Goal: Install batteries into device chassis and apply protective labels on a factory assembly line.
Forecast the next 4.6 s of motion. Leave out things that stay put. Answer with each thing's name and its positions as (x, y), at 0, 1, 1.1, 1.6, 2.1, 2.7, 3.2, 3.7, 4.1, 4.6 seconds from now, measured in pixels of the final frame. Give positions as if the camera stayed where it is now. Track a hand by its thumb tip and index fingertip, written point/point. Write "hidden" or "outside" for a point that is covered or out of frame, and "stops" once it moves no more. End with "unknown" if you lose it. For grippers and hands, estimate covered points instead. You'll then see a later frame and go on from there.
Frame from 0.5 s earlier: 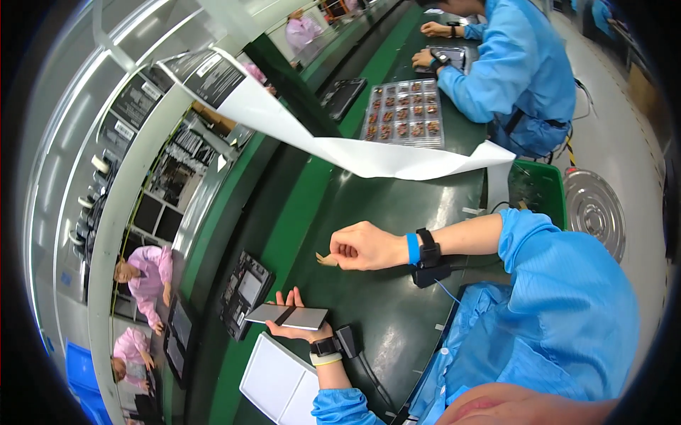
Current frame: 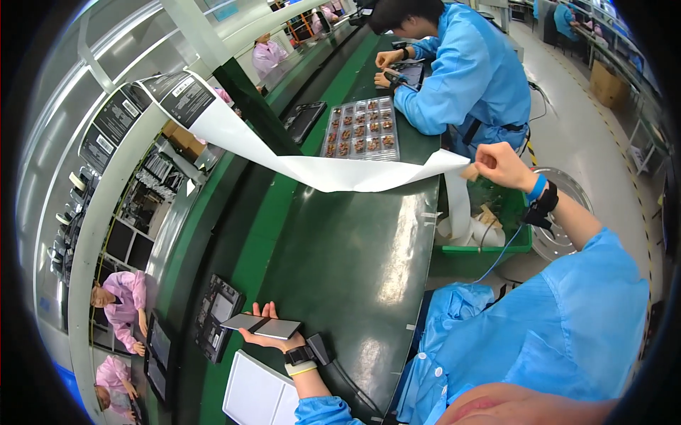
flat battery with black label: (262, 325) (261, 318) (262, 306) (294, 301) (292, 314) (307, 305) stops
left hand: (237, 328)/(248, 308) (241, 318)/(237, 299) (261, 302)/(233, 292) (311, 306)/(274, 276) (364, 313)/(346, 293) (352, 309)/(351, 301) (355, 308)/(354, 300) (244, 229)/(249, 227) (272, 185)/(275, 186) (291, 166)/(296, 173)
right hand: (477, 165)/(481, 163) (379, 264)/(383, 259) (343, 266)/(335, 261) (286, 276)/(280, 273) (291, 274)/(286, 273) (298, 270)/(293, 267) (305, 274)/(302, 271) (306, 249)/(305, 246) (304, 252)/(303, 250) (311, 252)/(311, 247)

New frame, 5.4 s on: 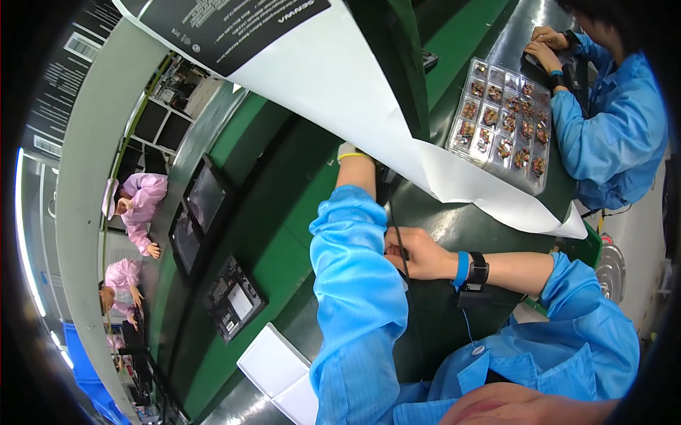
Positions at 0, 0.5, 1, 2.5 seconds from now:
flat battery with black label: (356, 274) (362, 276) (405, 256) (350, 263)
black tablet chassis: (428, 62) (284, 152) (331, 295) (337, 300)
left hand: (369, 84)/(376, 88) (260, 186)/(268, 179) (317, 338)/(320, 322) (349, 323)/(335, 308)
right hand: (383, 261)/(384, 252) (381, 252)/(382, 249) (421, 236)/(420, 234) (347, 252)/(346, 245)

